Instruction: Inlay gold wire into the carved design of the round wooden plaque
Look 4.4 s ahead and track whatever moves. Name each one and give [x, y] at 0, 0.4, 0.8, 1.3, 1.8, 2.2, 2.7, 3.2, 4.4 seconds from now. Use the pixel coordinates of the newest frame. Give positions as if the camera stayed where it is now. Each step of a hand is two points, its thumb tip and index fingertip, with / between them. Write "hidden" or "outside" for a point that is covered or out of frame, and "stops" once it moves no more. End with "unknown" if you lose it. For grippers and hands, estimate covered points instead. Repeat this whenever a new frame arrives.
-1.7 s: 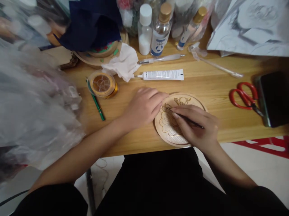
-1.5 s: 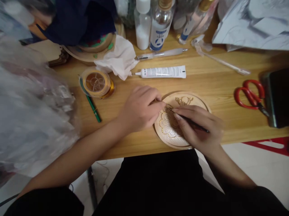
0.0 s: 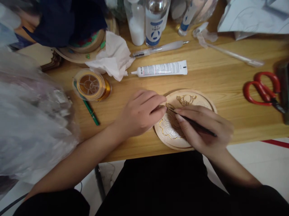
black tweezers: [192, 122] [198, 122] [207, 117] [201, 119] [196, 120] [195, 120] [194, 120] [198, 120] [194, 121]
left hand: [165, 108]/[164, 112] [165, 108]/[166, 111] [167, 107]/[166, 110] [168, 106]/[166, 111] [167, 106]/[168, 107] [166, 106]/[170, 106] [166, 105]/[169, 108] [167, 107]/[170, 109] [161, 105]/[165, 106]
right hand: [179, 118]/[174, 114] [181, 117]/[179, 112] [188, 112]/[186, 106] [183, 115]/[181, 112] [180, 116]/[177, 114] [179, 116]/[177, 114] [179, 117]/[174, 115] [181, 116]/[178, 113] [179, 117]/[174, 115]

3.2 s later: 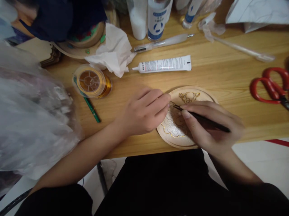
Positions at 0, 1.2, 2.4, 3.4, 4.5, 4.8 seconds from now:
left hand: [170, 104]/[172, 106] [163, 103]/[167, 104] [169, 103]/[170, 106] [166, 104]/[166, 105] [166, 105]/[167, 108] [167, 105]/[167, 109]

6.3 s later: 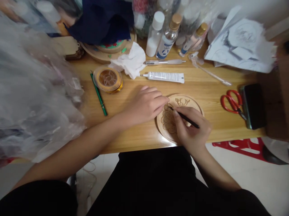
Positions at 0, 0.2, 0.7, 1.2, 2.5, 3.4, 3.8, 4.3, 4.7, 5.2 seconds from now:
black tweezers: [184, 117] [183, 117] [182, 118] [180, 119] [198, 140] [189, 139] stops
round wooden plaque: [180, 119] [180, 119] [180, 119] [180, 119] [186, 120] stops
left hand: [165, 103]/[165, 104] [165, 103]/[164, 104] [165, 103]/[163, 105] [165, 103]/[163, 105] [165, 123]/[173, 120] [165, 129]/[167, 129] [166, 128]/[166, 128] [166, 128]/[167, 127] [165, 128]/[167, 127] [163, 127]/[170, 126]
right hand: [175, 113]/[173, 111] [175, 113]/[173, 111] [174, 114]/[172, 111] [173, 114]/[171, 112] [185, 134]/[184, 130] [178, 134]/[175, 131] stops

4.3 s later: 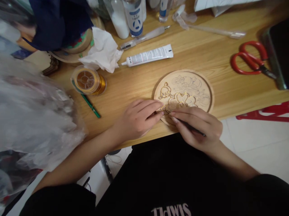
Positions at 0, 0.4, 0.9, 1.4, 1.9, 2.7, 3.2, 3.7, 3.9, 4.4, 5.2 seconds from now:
black tweezers: [186, 124] [187, 123] [186, 123] [187, 123] [202, 119] [208, 109] [208, 109] [195, 119] [188, 118] [186, 118] [185, 119]
left hand: [161, 117]/[162, 114] [160, 117]/[162, 115] [156, 116]/[164, 113] [154, 114]/[164, 111] [161, 122]/[167, 106] [163, 125]/[165, 112] [163, 125]/[169, 107] [159, 119]/[164, 110] stops
right hand: [174, 119]/[170, 117] [174, 119]/[170, 117] [173, 119]/[170, 117] [174, 119]/[170, 117] [186, 113]/[186, 107] [194, 103]/[196, 99] [192, 104]/[196, 98] [180, 115]/[177, 111] [176, 116]/[171, 112] [175, 116]/[170, 112] [175, 116]/[168, 113]

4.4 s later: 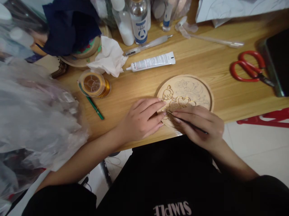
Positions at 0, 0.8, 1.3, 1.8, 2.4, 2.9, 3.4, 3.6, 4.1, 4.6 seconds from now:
black tweezers: [187, 122] [186, 123] [188, 123] [208, 129] [280, 178] [282, 149] [284, 128] [263, 113] [250, 102] [249, 102]
left hand: [162, 123]/[165, 115] [162, 123]/[165, 115] [162, 124]/[165, 115] [161, 121]/[167, 117] [217, 158]/[205, 157] unknown
right hand: [177, 120]/[172, 116] [176, 120]/[170, 117] [178, 121]/[171, 119] [190, 126]/[186, 125] [226, 159]/[254, 183] unknown

